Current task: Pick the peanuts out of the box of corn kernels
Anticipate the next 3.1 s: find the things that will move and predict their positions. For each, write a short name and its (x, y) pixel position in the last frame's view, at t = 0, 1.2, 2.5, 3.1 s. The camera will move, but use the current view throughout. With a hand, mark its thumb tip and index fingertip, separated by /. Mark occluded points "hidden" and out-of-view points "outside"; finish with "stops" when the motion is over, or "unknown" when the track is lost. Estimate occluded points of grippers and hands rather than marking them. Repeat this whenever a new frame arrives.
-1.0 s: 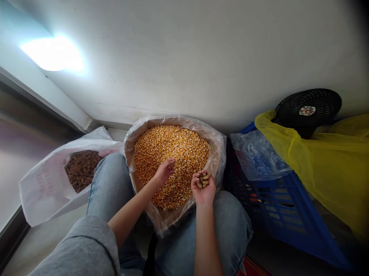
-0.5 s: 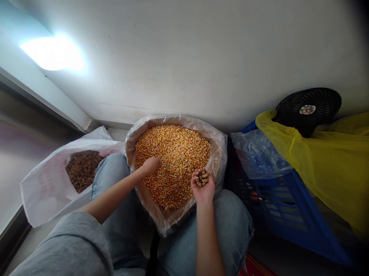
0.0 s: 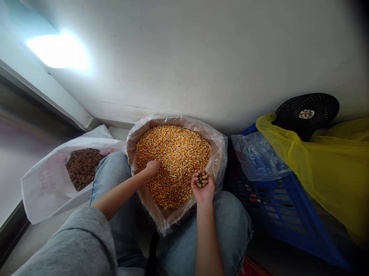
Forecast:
handful of peanuts in shells: (202, 179) (198, 177) (126, 161) hidden
left hand: (163, 165)/(161, 163) (165, 163)/(164, 160) (62, 175)/(60, 172) (96, 154)/(99, 150)
right hand: (206, 174)/(205, 171) (202, 172)/(201, 170) (127, 150)/(124, 150) (166, 180)/(162, 175)

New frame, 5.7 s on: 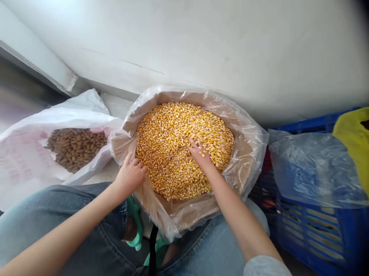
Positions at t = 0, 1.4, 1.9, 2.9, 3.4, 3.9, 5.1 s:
left hand: (146, 178)/(147, 177) (161, 222)/(159, 212) (161, 231)/(162, 219) (150, 201)/(150, 200) (145, 203)/(147, 193) (143, 201)/(146, 196) (144, 199)/(144, 199)
right hand: (193, 151)/(183, 147) (189, 149)/(187, 144) (188, 150)/(186, 145) (139, 164)/(138, 156) (151, 161)/(150, 157) (184, 170)/(179, 167) (152, 158)/(147, 153)

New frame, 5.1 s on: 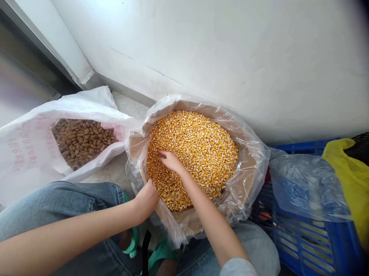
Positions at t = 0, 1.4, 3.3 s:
left hand: (153, 199)/(151, 200) (167, 202)/(163, 195) (159, 158)/(163, 158)
right hand: (161, 159)/(156, 154) (164, 172)/(164, 171) (158, 195)/(157, 175)

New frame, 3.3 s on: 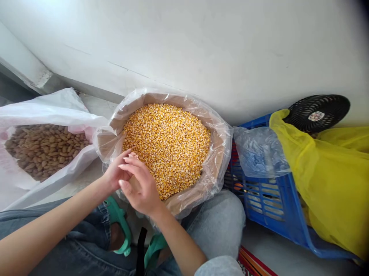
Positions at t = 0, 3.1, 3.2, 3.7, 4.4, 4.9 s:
small handful of peanuts in shells: hidden (120, 146) (122, 148) (141, 173) (145, 175) (145, 178)
left hand: (131, 153)/(134, 152) (129, 132)/(123, 141) (130, 136)/(124, 144) (146, 163)/(149, 165) (151, 165)/(154, 165) (149, 170)/(154, 167)
right hand: (122, 183)/(120, 166) (143, 157)/(140, 157) (160, 158)/(157, 156) (162, 168)/(160, 166) (173, 151)/(172, 149) (164, 150)/(159, 151)

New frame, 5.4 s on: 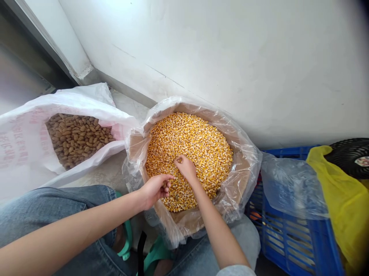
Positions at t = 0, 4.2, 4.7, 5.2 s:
left hand: (171, 178)/(175, 178) (171, 175)/(169, 186) (167, 166)/(165, 176) (171, 172)/(167, 183)
right hand: (176, 161)/(178, 161) (144, 165)/(144, 164) unknown

